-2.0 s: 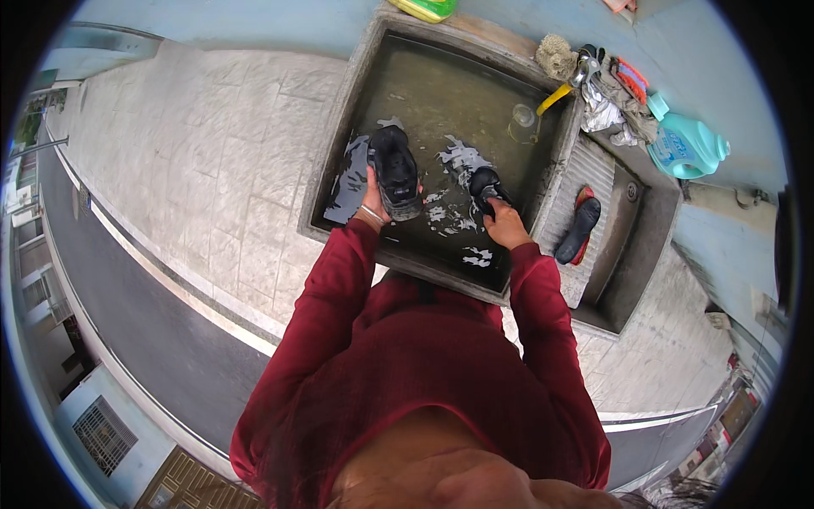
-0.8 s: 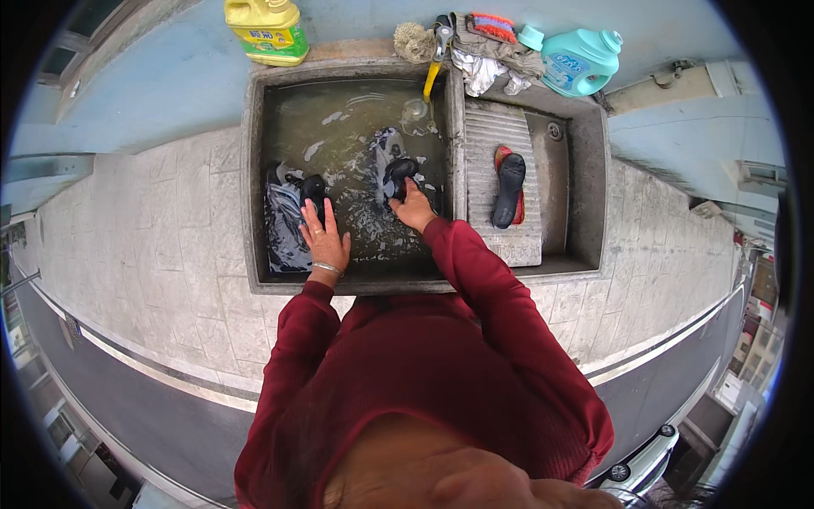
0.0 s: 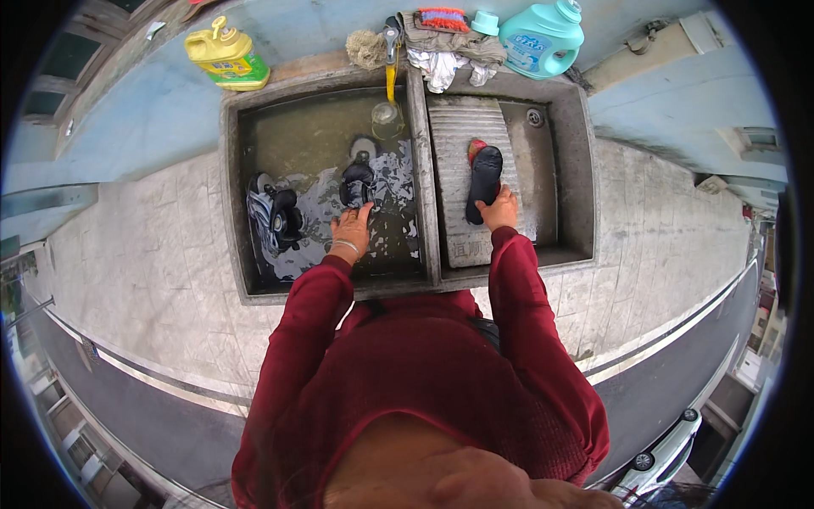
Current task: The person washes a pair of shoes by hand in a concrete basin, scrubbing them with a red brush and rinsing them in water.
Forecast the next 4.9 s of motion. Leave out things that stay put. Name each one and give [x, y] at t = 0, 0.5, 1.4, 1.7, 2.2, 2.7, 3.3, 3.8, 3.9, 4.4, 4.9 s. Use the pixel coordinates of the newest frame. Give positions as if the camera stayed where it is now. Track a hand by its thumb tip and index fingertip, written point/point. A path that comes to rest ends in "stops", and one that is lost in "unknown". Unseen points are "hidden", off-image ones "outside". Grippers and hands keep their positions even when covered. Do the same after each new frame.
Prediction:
black and grey sneaker: [359, 176] [351, 195] [334, 198] [329, 203] [332, 202] [338, 204] [344, 204] [331, 191] [332, 188] [322, 192] [292, 193]
black insole: [483, 183] [490, 156] [359, 139] [353, 137] [356, 156] [371, 169] stops
red insole: [478, 168] [482, 154] [373, 136] [360, 131] [361, 144] [383, 143] stops
red scrub brush: [441, 19] [441, 19] [441, 19] [441, 19] [441, 19] [441, 19] [442, 19] [439, 31] [441, 31] [464, 109] [426, 163]
left hand: [364, 232]/[369, 203] [356, 249]/[352, 226] [354, 251]/[348, 226] [352, 250]/[345, 228] [346, 239]/[341, 226] [329, 204]/[341, 207] [337, 205]/[342, 201] [322, 205]/[329, 203] [324, 199]/[332, 203] [315, 215]/[318, 210] [284, 201]/[296, 186]
right hand: [482, 202]/[503, 188] [502, 160]/[492, 151] [371, 144]/[369, 142] [381, 179]/[369, 148] [381, 168]/[378, 153] [461, 59]/[461, 38] [457, 45]/[451, 11] [452, 45]/[456, 18] [452, 44]/[459, 17] [451, 118]/[460, 108] [415, 180]/[423, 165]

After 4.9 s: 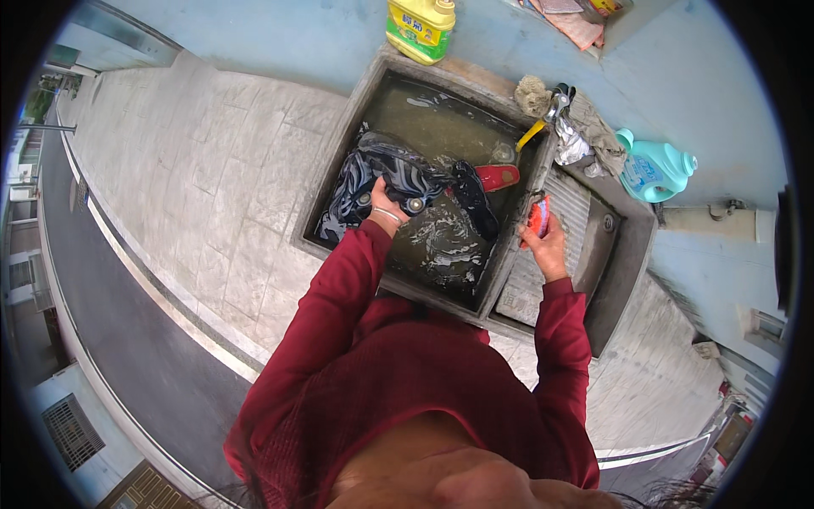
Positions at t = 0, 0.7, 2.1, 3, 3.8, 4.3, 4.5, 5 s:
black and grey sneaker: [401, 172] [431, 173] [539, 253] [557, 264] [553, 260] [536, 243] [544, 240] [546, 241]
red scrub brush: [538, 218] [521, 248] [562, 279] [572, 284] [582, 242] [571, 231] [570, 253] [569, 270]
left hand: [387, 174]/[405, 167] [412, 162]/[438, 161] [536, 263]/[520, 250] [553, 274]/[549, 264] [549, 263]/[546, 255] [533, 253]/[528, 246] stops
right hand: [521, 226]/[532, 217] [521, 248]/[518, 252] [550, 287]/[562, 271] [561, 295]/[573, 279] [589, 238]/[587, 231] [562, 241]/[572, 225] [562, 264]/[571, 247] [562, 281]/[571, 263]

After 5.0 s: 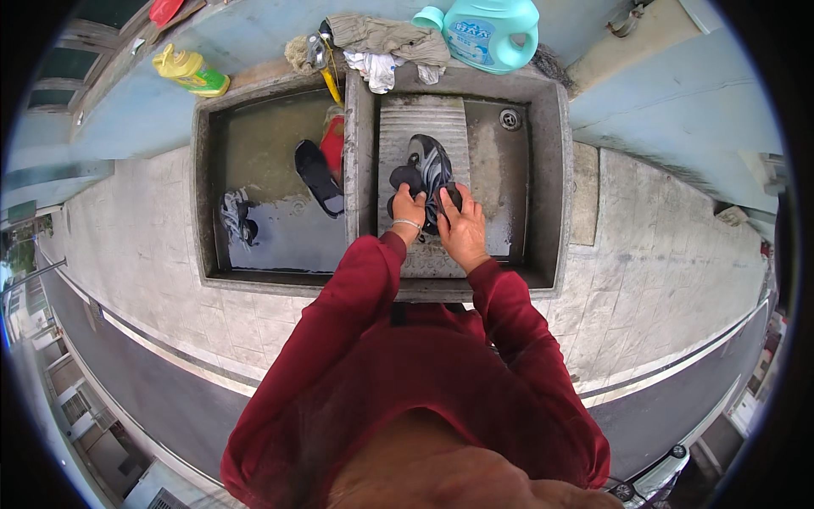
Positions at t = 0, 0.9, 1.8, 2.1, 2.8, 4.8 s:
black and grey sneaker: [426, 178] [431, 184] [437, 183] [435, 191] [432, 188] [445, 202]
red scrub brush: [450, 201] [477, 177] [465, 174] [493, 192] [459, 179] [479, 151]
left hand: [422, 193]/[411, 189] [427, 189]/[411, 181] [435, 188]/[423, 179] [437, 203]/[426, 185] [425, 171]/[416, 184] [449, 207]/[452, 201]
right hand: [446, 217]/[445, 193] [476, 173]/[480, 160] [465, 173]/[471, 159] [493, 190]/[497, 180] [451, 193]/[452, 174] [472, 164]/[473, 150]

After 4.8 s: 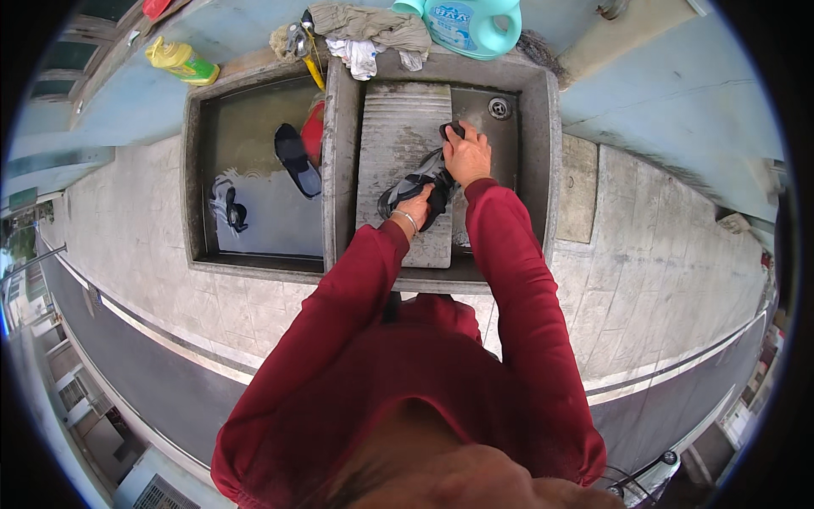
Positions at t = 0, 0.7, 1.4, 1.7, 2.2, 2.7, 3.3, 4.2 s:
black and grey sneaker: [422, 188] [417, 195] [398, 189] [401, 189] [399, 191] [407, 198] [389, 175] [386, 186]
red scrub brush: [453, 135] [447, 153] [438, 153] [417, 174] [414, 163] [417, 154] [436, 169] [441, 162]
left hand: [426, 194]/[430, 187] [437, 199]/[437, 192] [428, 195]/[427, 186] [428, 196]/[428, 188] [427, 193]/[426, 187] [425, 203]/[424, 195] [409, 176]/[397, 184] [407, 187]/[403, 188]
right hand: [445, 148]/[447, 134] [444, 163]/[446, 148] [436, 169]/[438, 150] [417, 182]/[419, 162] [411, 175]/[412, 158] [412, 167]/[423, 155] [427, 177]/[438, 155] [439, 164]/[440, 149]

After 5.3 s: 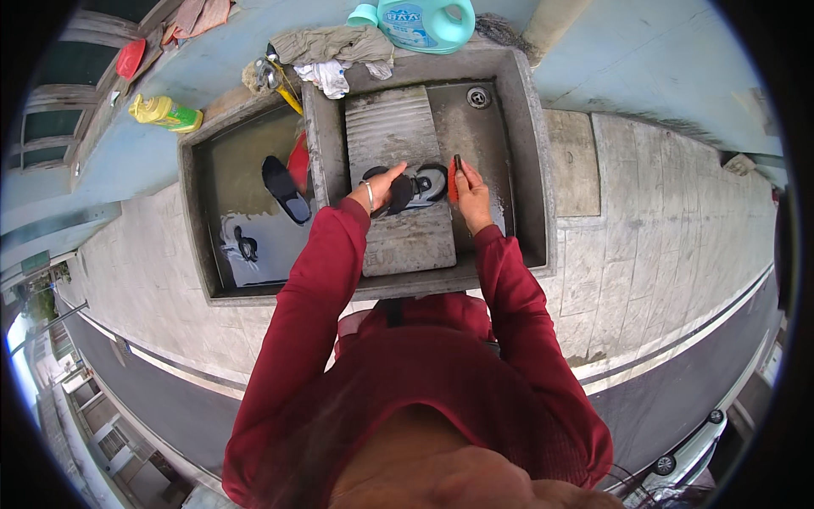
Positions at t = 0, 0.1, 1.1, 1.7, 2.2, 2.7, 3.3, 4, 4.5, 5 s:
black and grey sneaker: [408, 188] [409, 188] [404, 186] [409, 185] [405, 187] [409, 181] [406, 202] [404, 191] [409, 179] [420, 173]
red scrub brush: [454, 178] [458, 179] [448, 160] [453, 157] [429, 152] [429, 177] [420, 162] [412, 170] [428, 164] [413, 177]
left hand: [403, 167]/[405, 184] [414, 182]/[397, 192] [405, 193]/[395, 183] [403, 162]/[411, 167] [391, 160]/[400, 165] [392, 166]/[402, 168] [408, 189]/[418, 187] [380, 171]/[407, 173] [385, 156]/[413, 171] [404, 161]/[424, 173]
right hand: [461, 171]/[459, 162] [461, 174]/[461, 165] [441, 166]/[444, 153] [443, 165]/[448, 149] [423, 167]/[423, 150] [427, 183]/[427, 165] [422, 170]/[416, 156] [409, 180]/[405, 167] [425, 165]/[424, 149] [412, 181]/[410, 166]

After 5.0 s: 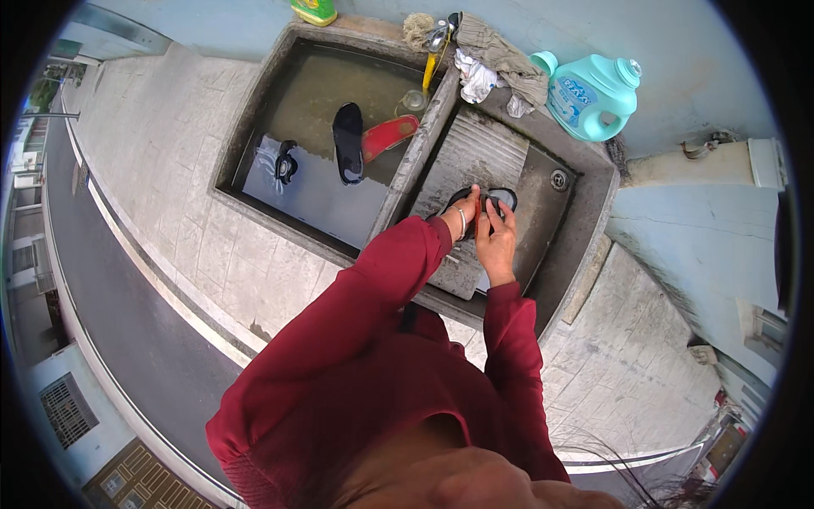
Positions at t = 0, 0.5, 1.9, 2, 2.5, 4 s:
black and grey sneaker: [481, 207] [473, 194] [357, 172] [355, 168] [340, 183] [337, 172]
red scrub brush: [491, 213] [526, 204] [387, 158] [388, 157] [373, 139] [342, 145]
left hand: [476, 189]/[482, 209] [468, 173]/[486, 188] [346, 180]/[351, 184] [335, 184]/[341, 183] [344, 201]/[346, 198] [338, 183]/[340, 179]
right hand: [489, 215]/[494, 202] [535, 198]/[529, 182] [385, 158]/[389, 153] [398, 148]/[390, 148] [360, 147]/[365, 131] [337, 157]/[338, 144]

